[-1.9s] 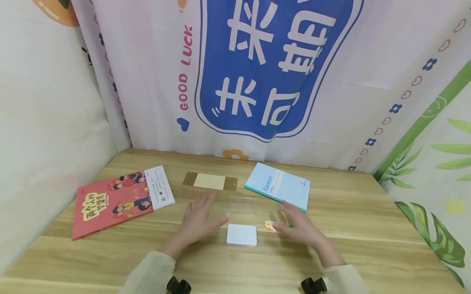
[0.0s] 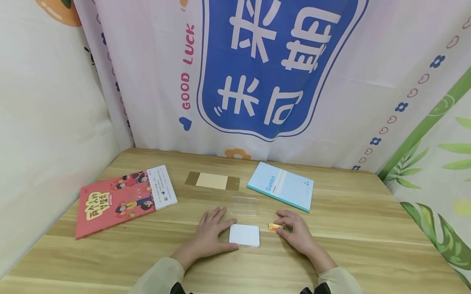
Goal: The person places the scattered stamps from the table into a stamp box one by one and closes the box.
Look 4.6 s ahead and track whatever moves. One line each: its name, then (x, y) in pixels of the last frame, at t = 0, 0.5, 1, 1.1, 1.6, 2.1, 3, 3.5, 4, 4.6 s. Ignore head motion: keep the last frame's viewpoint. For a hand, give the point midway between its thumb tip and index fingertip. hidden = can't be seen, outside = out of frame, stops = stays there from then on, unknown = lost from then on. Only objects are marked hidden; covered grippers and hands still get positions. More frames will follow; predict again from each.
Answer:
orange and yellow stamp: (275, 228) (277, 225) (278, 223) (278, 223) (275, 216) (254, 218) (240, 231) stops
right hand: (269, 226) (271, 224) (272, 222) (273, 221) (270, 215) (250, 217) (236, 229) stops

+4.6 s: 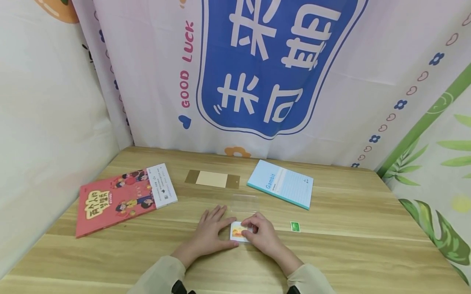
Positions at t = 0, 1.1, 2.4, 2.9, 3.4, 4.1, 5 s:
green stamp: (295, 226) hidden (296, 227) (293, 227) (267, 223) (255, 231) (254, 232)
right hand: (235, 228) (281, 221) (288, 228) (284, 227) (260, 221) (246, 228) (246, 227)

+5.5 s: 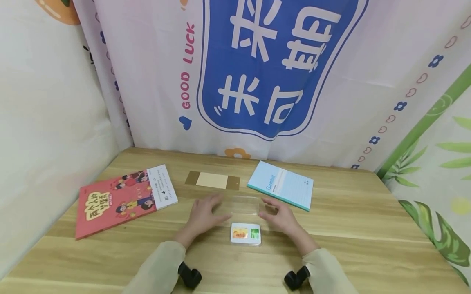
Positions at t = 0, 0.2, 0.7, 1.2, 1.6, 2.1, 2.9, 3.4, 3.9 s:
clear plastic box lid: (245, 204) (245, 204) (245, 204) (245, 205) (244, 207) (243, 212) (247, 229) (246, 232) (246, 233)
left hand: (222, 206) (223, 200) (229, 203) (229, 203) (228, 205) (227, 208) (230, 227) (229, 231) (229, 232)
right hand: (253, 205) (251, 203) (248, 204) (248, 204) (247, 206) (248, 209) (251, 228) (250, 232) (249, 234)

